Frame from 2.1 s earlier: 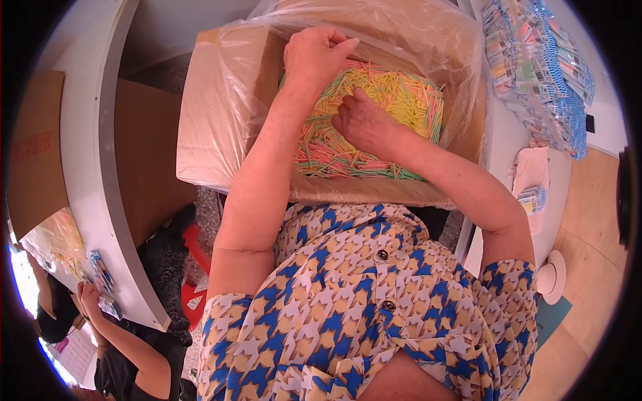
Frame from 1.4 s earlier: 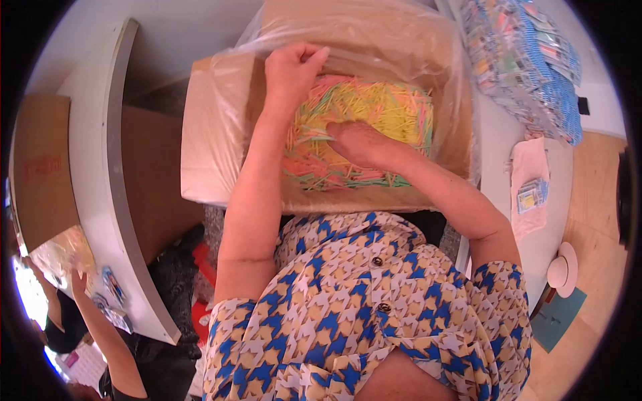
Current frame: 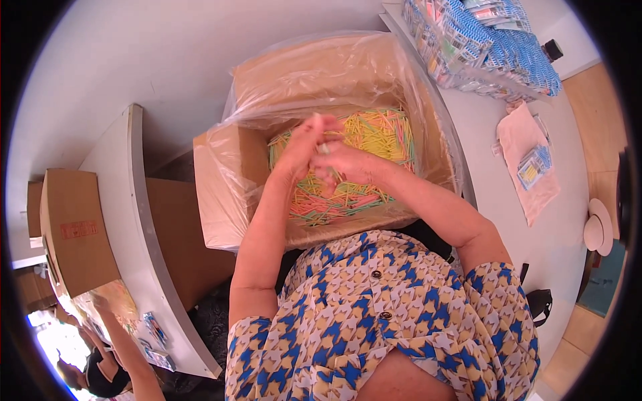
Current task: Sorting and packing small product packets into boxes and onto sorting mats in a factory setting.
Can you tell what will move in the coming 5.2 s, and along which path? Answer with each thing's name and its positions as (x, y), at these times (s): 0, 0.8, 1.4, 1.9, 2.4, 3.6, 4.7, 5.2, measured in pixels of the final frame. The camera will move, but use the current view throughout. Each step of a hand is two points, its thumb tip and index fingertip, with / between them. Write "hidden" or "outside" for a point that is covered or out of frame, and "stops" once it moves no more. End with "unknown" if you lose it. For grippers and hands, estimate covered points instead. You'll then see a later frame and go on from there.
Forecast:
small bundle of colored sticks: (324, 149) (352, 138) (349, 142) (415, 139) (413, 151) hidden hidden hidden
stack of filled blue-edged packets: (535, 166) (535, 166) (535, 166) (535, 166) (535, 166) (535, 166) (527, 168) (525, 156)
left hand: (323, 121)/(337, 127) (354, 151)/(362, 150) (360, 156)/(360, 159) (321, 158)/(320, 148) (312, 159)/(308, 152) (383, 177)/(385, 179) (301, 168)/(291, 165) (301, 168)/(291, 166)
right hand: (310, 159)/(317, 167) (344, 135)/(329, 131) (336, 143)/(354, 138) (413, 116)/(422, 126) (403, 145)/(415, 153) (380, 151)/(390, 157) (518, 162)/(532, 161) (513, 158)/(533, 151)

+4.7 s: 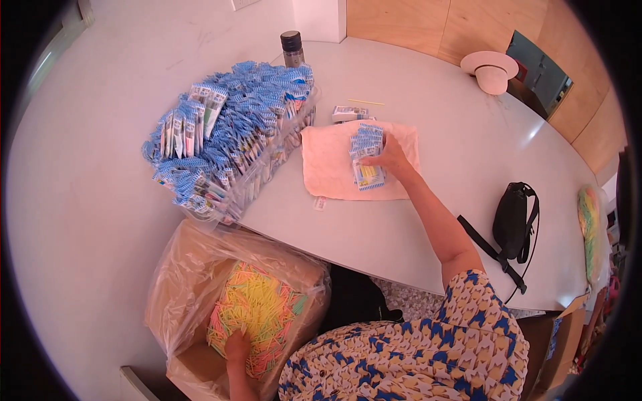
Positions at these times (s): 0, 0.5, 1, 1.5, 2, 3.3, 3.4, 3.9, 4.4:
stack of filled blue-edged packets: (368, 158) (354, 157) (360, 154) (194, 126) (225, 69) (216, 79) (213, 88) (213, 89) hidden
left hand: (247, 334)/(241, 337) (247, 334)/(242, 337) (251, 333)/(247, 334) (252, 332)/(250, 332) (250, 341)/(243, 342) (206, 91)/(193, 101) (204, 90)/(193, 98) (214, 91)/(210, 84) (197, 57)/(207, 65)
right hand: (361, 161)/(373, 141) (353, 166)/(362, 136) (358, 159)/(360, 141) (200, 138)/(204, 111) (219, 76)/(231, 61) (211, 84)/(222, 85) (209, 91)/(218, 94) (213, 104)/(222, 105) (210, 92)/(217, 73)

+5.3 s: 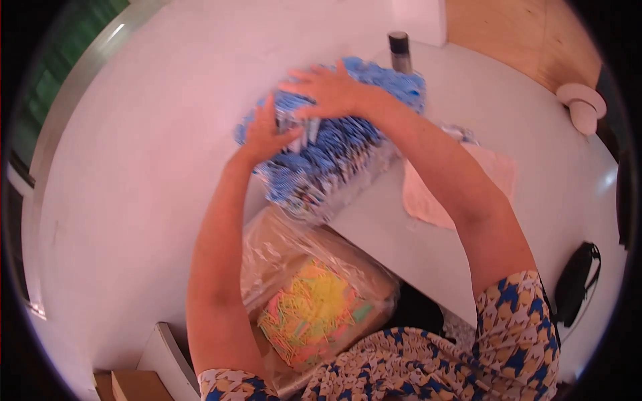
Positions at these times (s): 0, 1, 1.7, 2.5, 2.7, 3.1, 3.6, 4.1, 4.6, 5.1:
stack of empty blue-and-white packets: (457, 133) (457, 133) (455, 112) (354, 270) (337, 284) (329, 305) (321, 311) (354, 330) (317, 310) (310, 318)
left hand: (300, 131)/(268, 95) (432, 216)/(439, 189) (437, 192)/(433, 165) (361, 273)/(349, 261) (348, 282)/(335, 272) (336, 304)/(320, 298) (327, 311)/(280, 277) (376, 301)/(362, 318) (330, 321)/(298, 297) (331, 313)/(314, 296)
right hand: (299, 117)/(285, 87) (452, 180)/(452, 171) (461, 123)/(463, 115) (356, 259)/(371, 246) (346, 267)/(359, 260) (344, 250)/(335, 263) (348, 291)/(341, 256) (353, 266)/(351, 280) (337, 280)/(327, 262) (340, 298)/(334, 298)

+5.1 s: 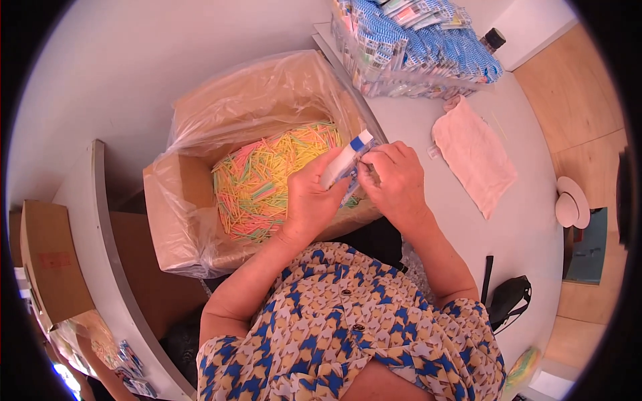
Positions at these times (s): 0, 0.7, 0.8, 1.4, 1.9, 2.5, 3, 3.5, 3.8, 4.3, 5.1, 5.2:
stack of empty blue-and-white packets: (346, 161) (233, 177) (233, 178) (237, 178) (219, 185) stops
single blue-edged clear packet: hidden hidden hidden hidden (282, 167) (237, 137) (240, 134) (239, 136) (235, 139) (253, 156) (290, 186) (288, 186)
small bundle of colored sticks: hidden hidden hidden hidden hidden hidden hidden (280, 188) (292, 164) (285, 148) (285, 156) (284, 157)
left hand: (345, 178)/(339, 150) (228, 178)/(223, 168) (225, 177)/(221, 169) (221, 178)/(222, 176) (261, 161)/(259, 160) (229, 142)/(231, 142) (232, 142)/(235, 138) (230, 141)/(235, 142) (228, 144)/(234, 140) (242, 154)/(249, 153) (279, 191)/(286, 189) (280, 190)/(286, 188)
right hand: (366, 166)/(368, 160) (451, 248)/(451, 242) (451, 249)/(451, 241) (434, 221)/(432, 205) (337, 175)/(337, 155) (274, 191)/(273, 186) (272, 190)/(269, 191) (283, 194)/(285, 188) (285, 166)/(291, 167) (276, 145)/(279, 148) (277, 161)/(279, 164) (275, 162)/(278, 164)

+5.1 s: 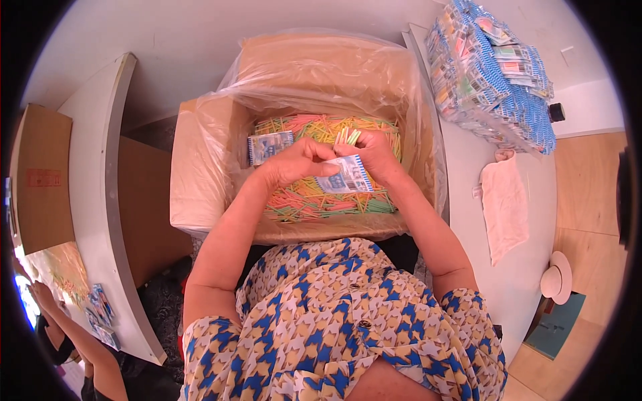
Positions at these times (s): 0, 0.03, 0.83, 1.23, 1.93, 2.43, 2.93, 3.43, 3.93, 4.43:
single blue-edged clear packet: (344, 174) (342, 174) (348, 181) (341, 148) (346, 154) (349, 152) (348, 142) (504, 72) (505, 58) (501, 61)
small bundle of colored sticks: (347, 141) (345, 142) (353, 145) (374, 211) (372, 143) (362, 139) (354, 142) (500, 72) hidden hidden
left hand: (332, 176)/(338, 176) (333, 175)/(338, 174) (340, 174)/(337, 173) (331, 154)/(333, 152) (336, 161)/(342, 155) (337, 154)/(343, 152) (334, 143)/(342, 145) (325, 146)/(330, 137) (325, 147)/(329, 139) (320, 144)/(324, 138)
right hand: (337, 144)/(336, 146) (335, 144)/(336, 146) (338, 144)/(347, 147) (366, 201)/(373, 203) (364, 121)/(372, 133) (352, 127)/(359, 133) (365, 129)/(364, 120) (516, 80)/(525, 73) (506, 54)/(521, 52) (493, 65)/(498, 55)

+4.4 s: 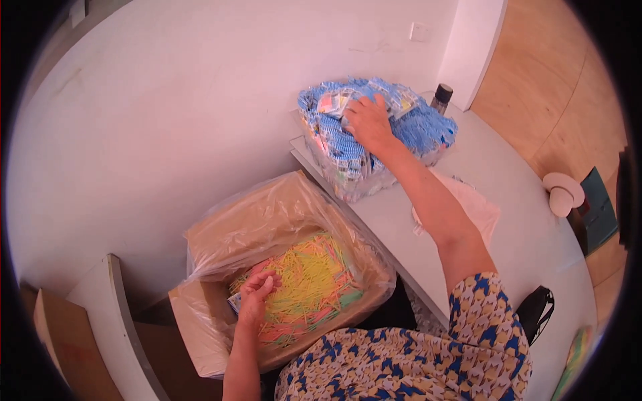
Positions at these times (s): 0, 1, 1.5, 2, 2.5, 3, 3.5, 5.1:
plastic-lined cardboard box of colored sticks: (284, 276) (281, 276) (284, 283) (287, 286) (291, 288) (286, 281) (277, 279) (286, 264)
left hand: (272, 279)/(274, 272) (174, 325)/(187, 316) (174, 288)/(185, 281) (195, 292)/(206, 286) (222, 336)/(235, 334) (183, 384)/(180, 381) (267, 356)/(287, 348) (315, 352)/(293, 326)
right hand: (352, 126)/(349, 115) (367, 273)/(353, 275) (336, 224)/(323, 228) (337, 222)/(327, 226) (366, 266)/(357, 271) (392, 319)/(390, 325) (277, 230)/(257, 200) (337, 316)/(332, 322)

